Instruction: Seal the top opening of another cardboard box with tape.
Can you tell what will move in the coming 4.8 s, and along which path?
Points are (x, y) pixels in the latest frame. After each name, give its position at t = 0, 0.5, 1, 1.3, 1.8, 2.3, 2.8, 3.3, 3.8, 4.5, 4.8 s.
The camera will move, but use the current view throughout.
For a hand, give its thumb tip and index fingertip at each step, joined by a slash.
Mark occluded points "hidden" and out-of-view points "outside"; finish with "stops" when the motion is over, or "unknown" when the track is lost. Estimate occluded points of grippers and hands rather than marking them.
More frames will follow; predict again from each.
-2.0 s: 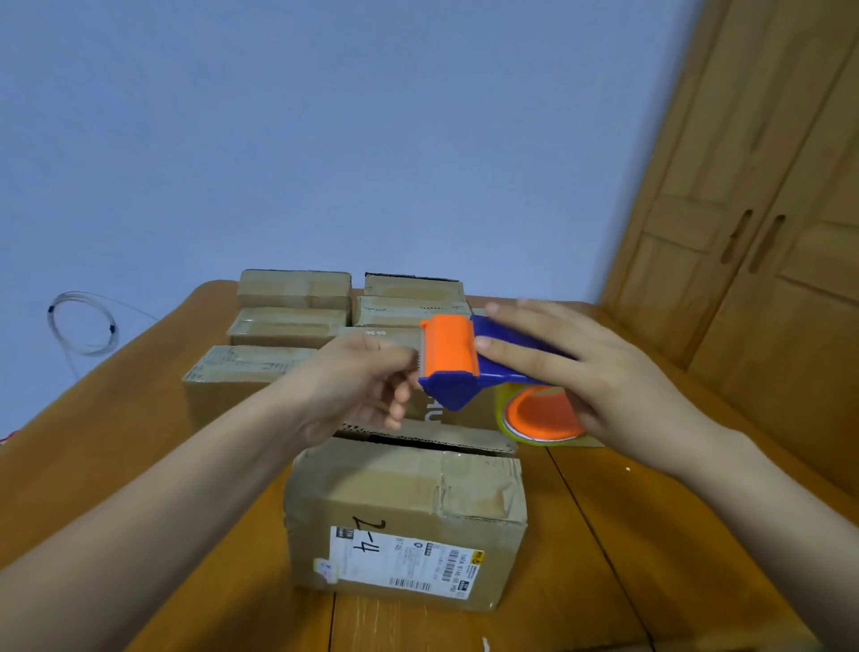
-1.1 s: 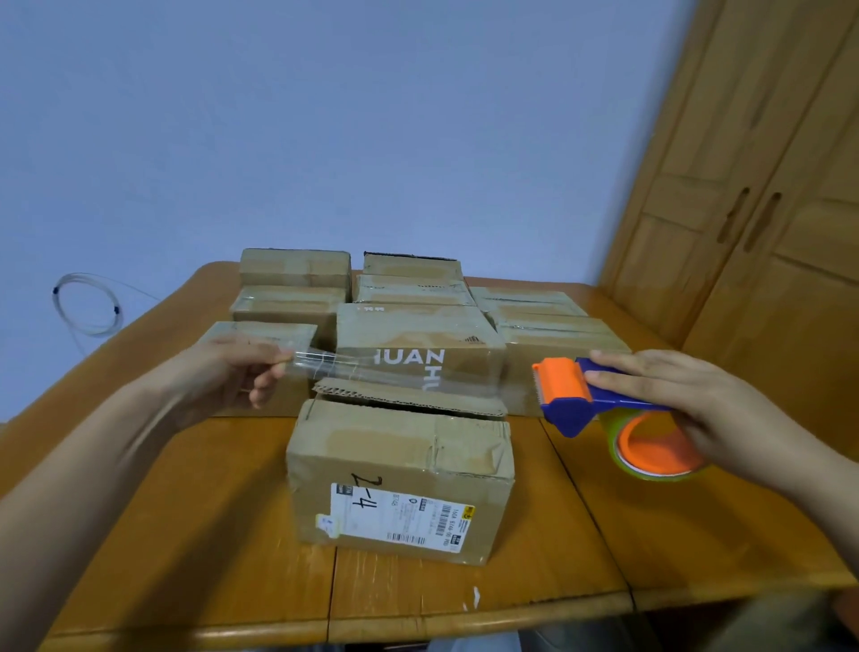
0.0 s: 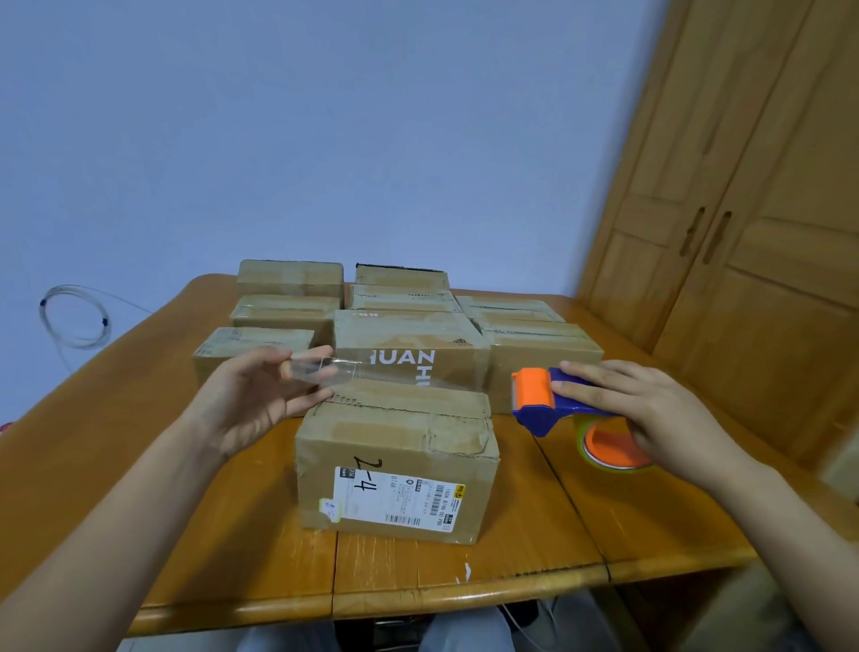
cardboard box with white shipping label: (397, 457) (397, 457) (397, 457) (397, 457) (397, 457) (359, 461) (333, 454) stops
blue and orange tape dispenser: (582, 410) (560, 440) (560, 444) (557, 449) (555, 448) (507, 456) (496, 462) (496, 491) (485, 469) (509, 457) (532, 441)
left hand: (306, 354)/(310, 357) (298, 369)/(327, 373) (308, 392)/(282, 427) (320, 401)/(314, 435) (277, 364)/(283, 397) (398, 398)/(399, 366) (418, 407)/(428, 374) (415, 405)/(428, 372) (415, 403)/(430, 371) (419, 405)/(425, 375) (408, 402)/(427, 380)
right hand: (609, 422)/(556, 375) (589, 453)/(535, 399) (592, 467)/(539, 401) (584, 463)/(530, 420) (594, 471)/(533, 403) (544, 476)/(491, 410) (520, 493)/(480, 415) (516, 550)/(469, 463) (521, 508)/(457, 449) (505, 448)/(459, 418) (558, 430)/(497, 381)

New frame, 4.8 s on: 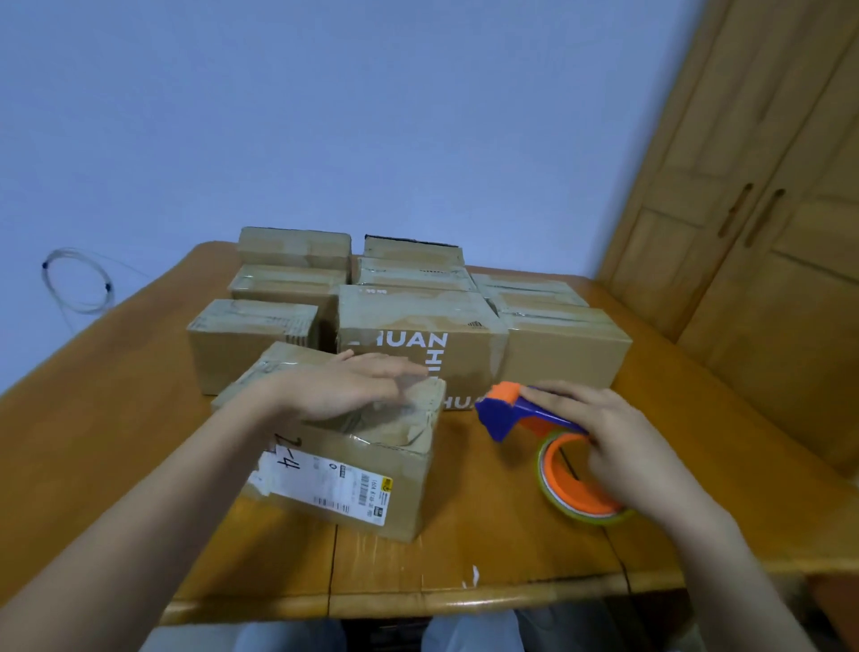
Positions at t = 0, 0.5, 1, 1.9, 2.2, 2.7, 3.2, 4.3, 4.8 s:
cardboard box with white shipping label: (329, 441) (334, 461) (366, 490) (421, 461) stops
blue and orange tape dispenser: (553, 441) (547, 452) (553, 441) (544, 404) (535, 402) (529, 376) (495, 328) (536, 371) (528, 375)
left hand: (417, 393)/(439, 367) (430, 416)/(419, 366) (437, 387)/(379, 351) (460, 292)/(471, 354) (493, 321)/(493, 371) (463, 342)/(463, 357) (422, 309)/(428, 339) (347, 351)/(343, 384) (345, 358)/(342, 393)
right hand: (583, 429)/(518, 373) (572, 467)/(563, 396) (559, 451)/(574, 388) (576, 437)/(563, 339) (573, 433)/(553, 343) (579, 392)/(536, 322) (541, 320)/(483, 278) (553, 364)/(502, 342) (559, 382)/(500, 344)

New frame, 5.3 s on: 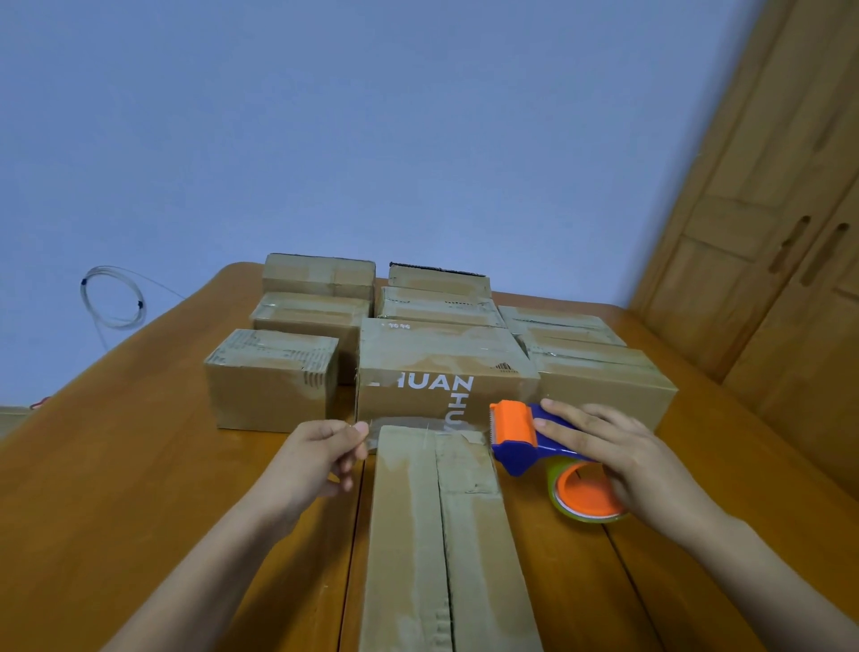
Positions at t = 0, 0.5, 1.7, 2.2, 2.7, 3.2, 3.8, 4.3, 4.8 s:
cardboard box with white shipping label: (444, 546) (444, 546) (295, 568) (265, 556) (258, 550) (257, 539) (260, 532) (261, 545) (258, 540)
blue and orange tape dispenser: (558, 454) (553, 461) (471, 522) (438, 547) (442, 546) (449, 554) (462, 586) (448, 578) (468, 548)
left hand: (364, 420)/(360, 460) (376, 429)/(372, 473) (409, 427)/(382, 380) (405, 425)/(391, 379) (408, 434)/(390, 374) (422, 441)/(383, 373) (421, 439)/(382, 370) (428, 454)/(392, 369) (419, 451)/(394, 364)
right hand: (594, 467)/(536, 411) (595, 476)/(535, 414) (490, 596)/(471, 470) (423, 584)/(451, 499) (437, 642)/(432, 504) (465, 642)/(434, 502) outside/(424, 554) (463, 565)/(411, 488) (483, 489)/(384, 466)

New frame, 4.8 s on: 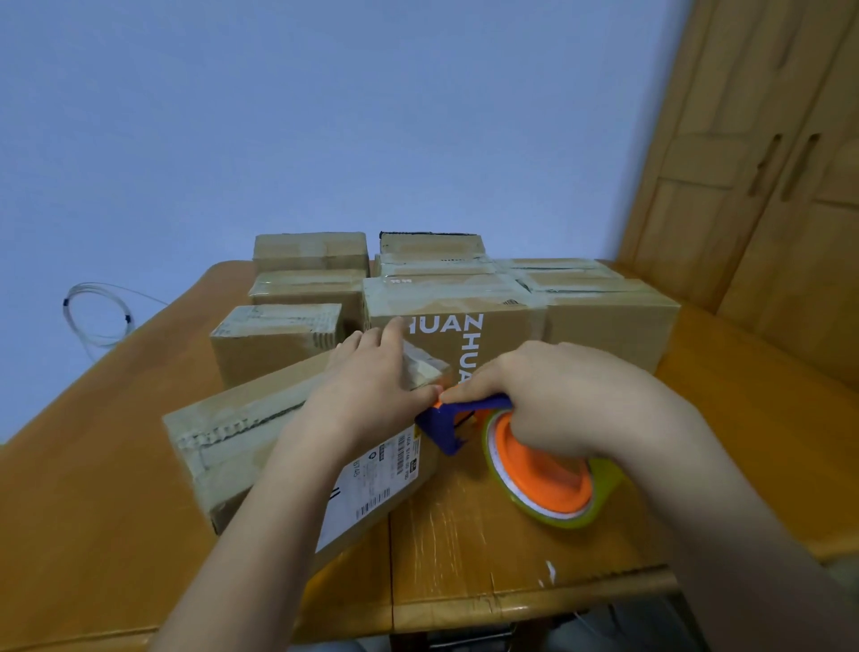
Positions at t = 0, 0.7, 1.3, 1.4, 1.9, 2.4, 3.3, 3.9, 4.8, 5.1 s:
blue and orange tape dispenser: (513, 441) (517, 479) (595, 446) (592, 443) (601, 441) stops
left hand: (445, 379)/(406, 302) (444, 384)/(406, 318) (442, 422)/(429, 317) (434, 442)/(434, 323) (406, 383)/(414, 344) (403, 378)/(411, 351) stops
right hand: (516, 391)/(414, 388) (500, 424)/(428, 441) (608, 451)/(564, 401) (606, 448)/(579, 410) (488, 419)/(461, 351) (445, 461)/(417, 387) (458, 363)/(448, 331) (421, 369)/(420, 374) (443, 406)/(423, 376) (465, 442)/(453, 406)

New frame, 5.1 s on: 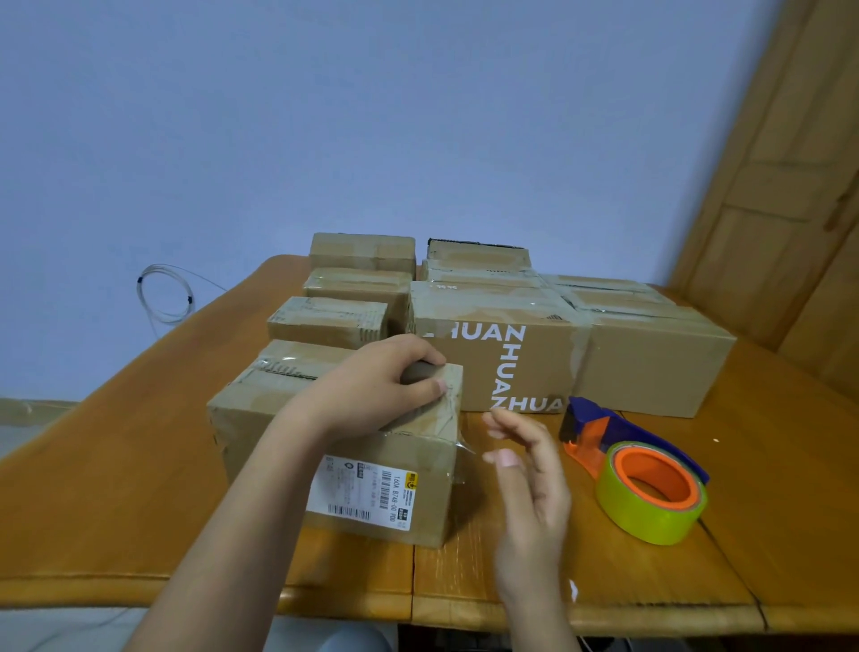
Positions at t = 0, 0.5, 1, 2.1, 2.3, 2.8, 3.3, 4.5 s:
cardboard box with white shipping label: (338, 438) (340, 437) (348, 440) (349, 438) (354, 450) (393, 495) (426, 470) (448, 479)
left hand: (448, 377)/(452, 358) (448, 378)/(449, 358) (447, 379)/(443, 363) (448, 382)/(448, 361) (456, 401)/(464, 377) (467, 434)/(483, 443) (450, 426)/(474, 404) (472, 458)/(514, 424)
right hand: (500, 446)/(492, 410) (454, 447)/(453, 449) (445, 449)/(463, 418) (441, 450)/(434, 379) (454, 451)/(446, 396) (444, 545)/(453, 472) (407, 538)/(440, 464) (631, 471)/(639, 444)

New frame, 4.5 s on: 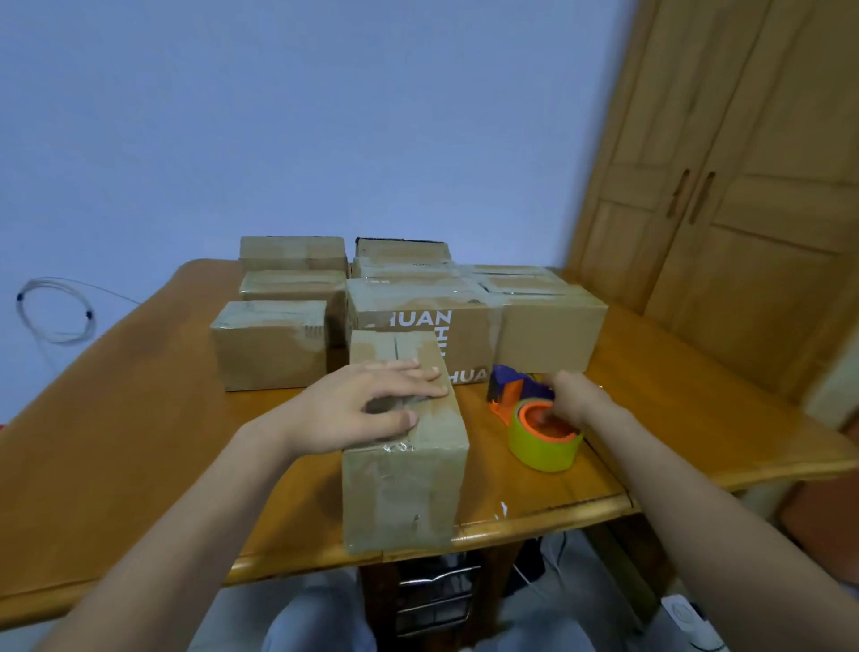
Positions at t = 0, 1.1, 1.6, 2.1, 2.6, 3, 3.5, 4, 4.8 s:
cardboard box with white shipping label: (403, 437) (436, 398) stops
blue and orange tape dispenser: (536, 417) (520, 269) (499, 255) (528, 280) (544, 309) (538, 312) (534, 315) (521, 344) (500, 376)
left hand: (421, 413)/(450, 387) (463, 258)/(471, 279) (430, 258)/(435, 277) (381, 275)/(376, 296) (370, 294)/(358, 330) (370, 307)/(355, 335) (354, 315)/(352, 338) (354, 342)/(353, 364) (372, 371)/(379, 392)
right hand: (541, 417)/(545, 396) (556, 283)/(509, 237) (521, 255)/(471, 214) (550, 276)/(498, 242) (569, 313)/(519, 276) (562, 317)/(514, 279) (561, 327)/(513, 281) (545, 354)/(497, 312) (525, 388)/(493, 336)

